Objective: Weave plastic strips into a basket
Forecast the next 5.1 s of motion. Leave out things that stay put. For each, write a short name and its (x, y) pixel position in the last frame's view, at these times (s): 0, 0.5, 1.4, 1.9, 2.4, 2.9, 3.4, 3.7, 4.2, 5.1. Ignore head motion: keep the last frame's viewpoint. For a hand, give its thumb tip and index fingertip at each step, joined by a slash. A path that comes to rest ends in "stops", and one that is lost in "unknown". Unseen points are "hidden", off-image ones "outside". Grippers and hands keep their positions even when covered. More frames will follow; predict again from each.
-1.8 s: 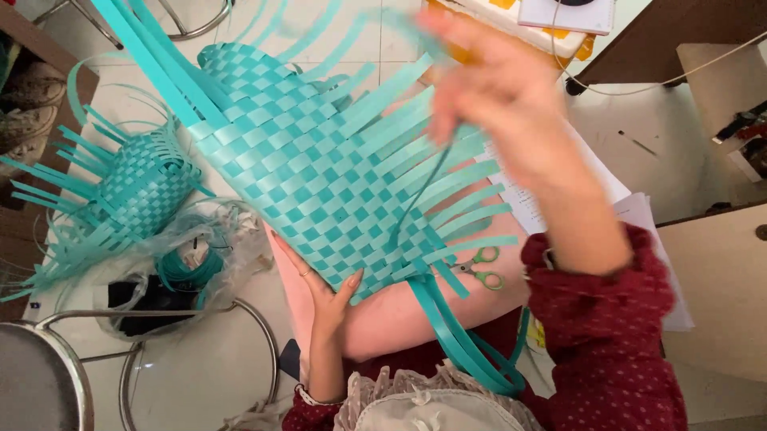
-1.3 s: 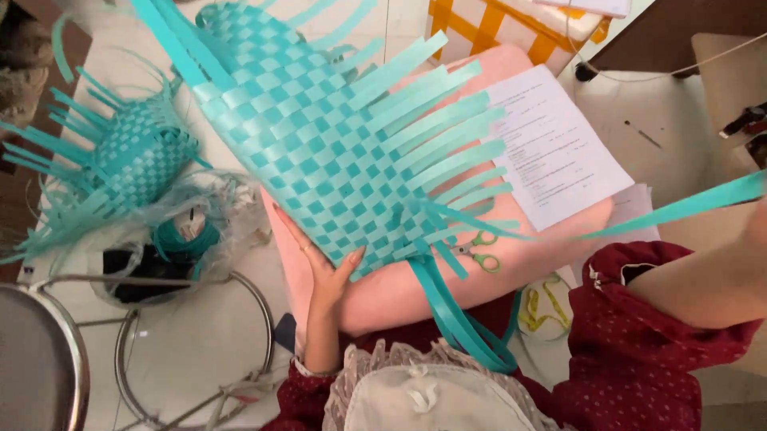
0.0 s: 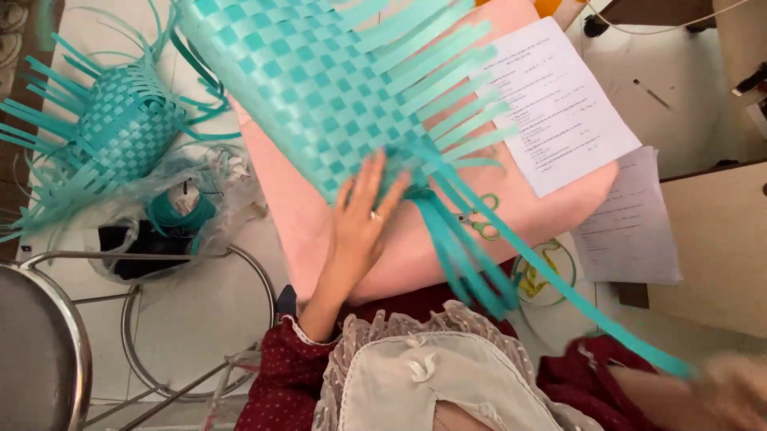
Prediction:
large teal woven basket: (306, 78) (305, 97) (305, 110) (344, 106) (334, 106) (318, 107) (316, 107) (299, 108) (282, 107) (315, 110)
long teal plastic strip: (563, 287) (539, 289) (449, 294) (419, 306) (440, 295) (440, 295) (441, 295) (438, 295) (431, 291) (429, 278)
left hand: (370, 215)/(398, 174) (407, 232)/(402, 193) (396, 247)/(381, 203) (395, 213)/(326, 161) (404, 219)/(328, 169) (397, 221)/(319, 176) (391, 219)/(313, 176) (385, 221)/(305, 185) (353, 213)/(291, 185) (351, 201)/(276, 173)

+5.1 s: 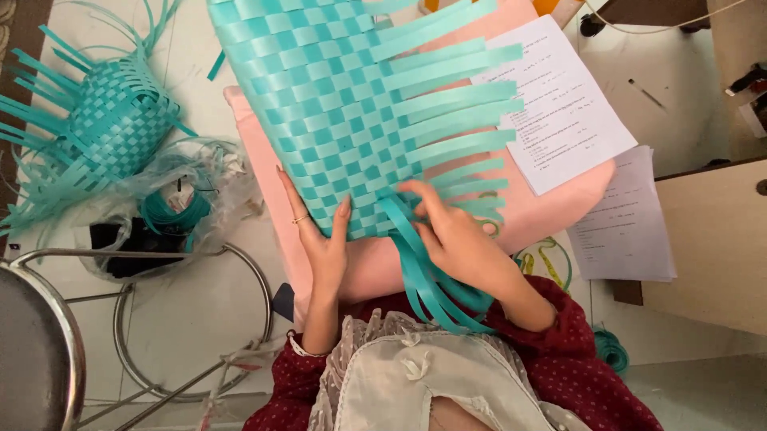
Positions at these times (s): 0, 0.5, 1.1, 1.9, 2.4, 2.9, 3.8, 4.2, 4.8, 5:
large teal woven basket: (318, 105) (313, 104) (300, 88) (287, 87) (294, 94) (318, 95) (274, 84) (245, 105) (259, 92) (279, 89)
long teal plastic strip: (431, 275) (426, 275) (413, 254) (396, 248) (570, 86) (648, 145) (406, 274) (411, 236) (429, 236) (418, 208)
left hand: (353, 197)/(278, 169) (357, 204)/(285, 176) (350, 204)/(280, 179) (341, 210)/(277, 189) (331, 209)/(271, 188) (343, 208)/(280, 184) (335, 216)/(395, 197) (357, 223)/(381, 205) (394, 240)/(405, 238) (398, 241)/(406, 242)
right hand: (413, 222)/(403, 182) (421, 223)/(414, 188) (392, 196)/(388, 176) (354, 169)/(360, 162) outside outside (389, 399)/(376, 398) (439, 294)/(425, 283) (390, 181)/(385, 147) (401, 196)/(379, 173)

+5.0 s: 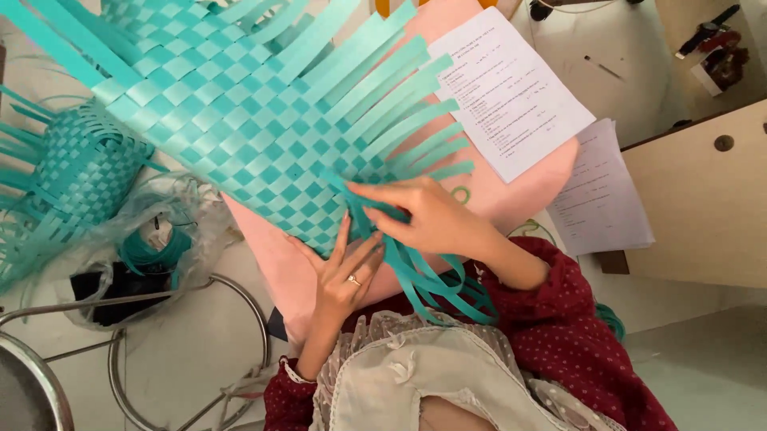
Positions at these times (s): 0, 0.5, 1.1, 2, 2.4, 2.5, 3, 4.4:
large teal woven basket: (240, 126) (241, 126) (241, 127) (244, 124) (253, 121) (267, 113) (333, 114) (259, 124)
long teal plastic strip: (389, 221) (402, 240) (402, 240) (393, 227) (367, 79) (377, 91) (403, 121) (341, 205)
left hand: (378, 254)/(387, 253) (381, 252)/(387, 255) (380, 255)/(389, 254) (374, 255)/(381, 254) (374, 261)/(373, 259) (373, 259)/(372, 256) (371, 259)/(370, 256) (303, 225)/(228, 191)
right hand: (371, 212)/(347, 193) (384, 214)/(367, 205) (382, 202)/(366, 194) (304, 164)/(315, 145) outside outside (403, 166)/(439, 125) (345, 135)/(353, 134)

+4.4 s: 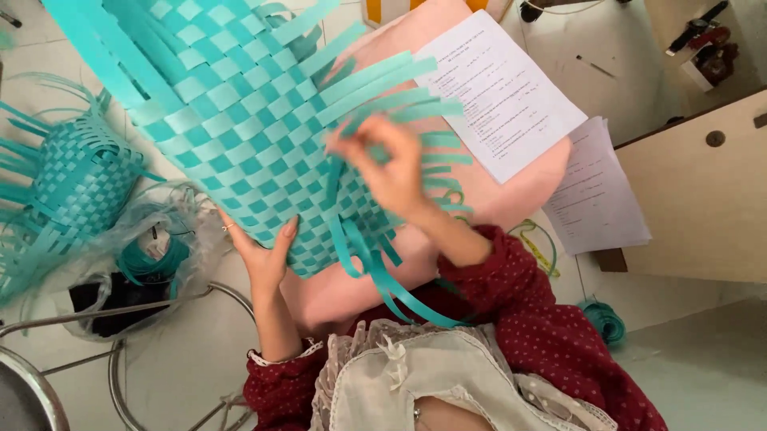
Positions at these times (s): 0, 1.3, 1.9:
long teal plastic strip: (332, 210) (382, 229) (381, 260)
left hand: (298, 231)/(222, 199) (296, 216)/(209, 195) (294, 215)/(206, 197)
right hand: (334, 141)/(342, 140) (380, 173)/(356, 148) (380, 172)/(362, 139)

